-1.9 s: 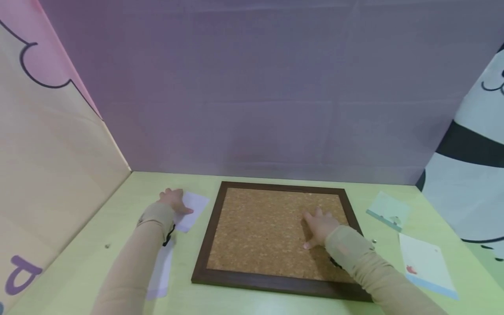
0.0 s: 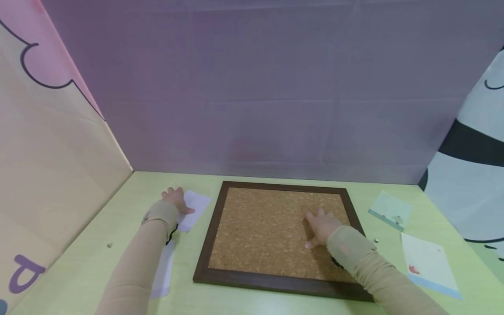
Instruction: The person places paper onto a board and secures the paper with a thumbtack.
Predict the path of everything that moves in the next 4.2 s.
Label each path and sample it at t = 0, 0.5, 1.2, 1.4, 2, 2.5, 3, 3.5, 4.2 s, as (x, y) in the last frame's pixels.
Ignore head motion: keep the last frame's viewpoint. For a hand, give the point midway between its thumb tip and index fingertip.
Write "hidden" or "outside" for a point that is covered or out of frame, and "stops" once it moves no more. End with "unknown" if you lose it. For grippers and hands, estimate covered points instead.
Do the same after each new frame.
left hand: (189, 202) (188, 205) (188, 204) (188, 204) (184, 202) (183, 200) (182, 198) (179, 197) (178, 197)

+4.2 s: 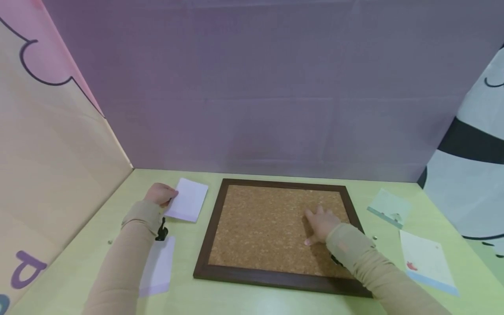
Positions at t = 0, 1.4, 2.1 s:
small lavender note paper: (187, 199) (191, 191) (208, 189)
left hand: (178, 195) (182, 187) (197, 185)

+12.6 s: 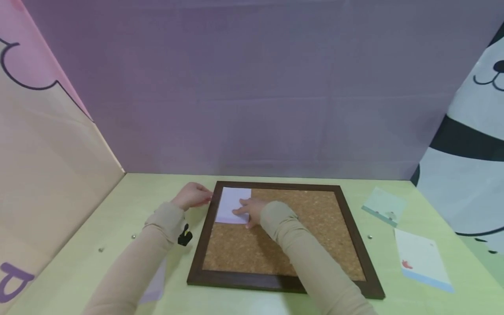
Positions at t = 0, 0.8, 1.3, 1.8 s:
left hand: (213, 195) (187, 193) (174, 197) (164, 201)

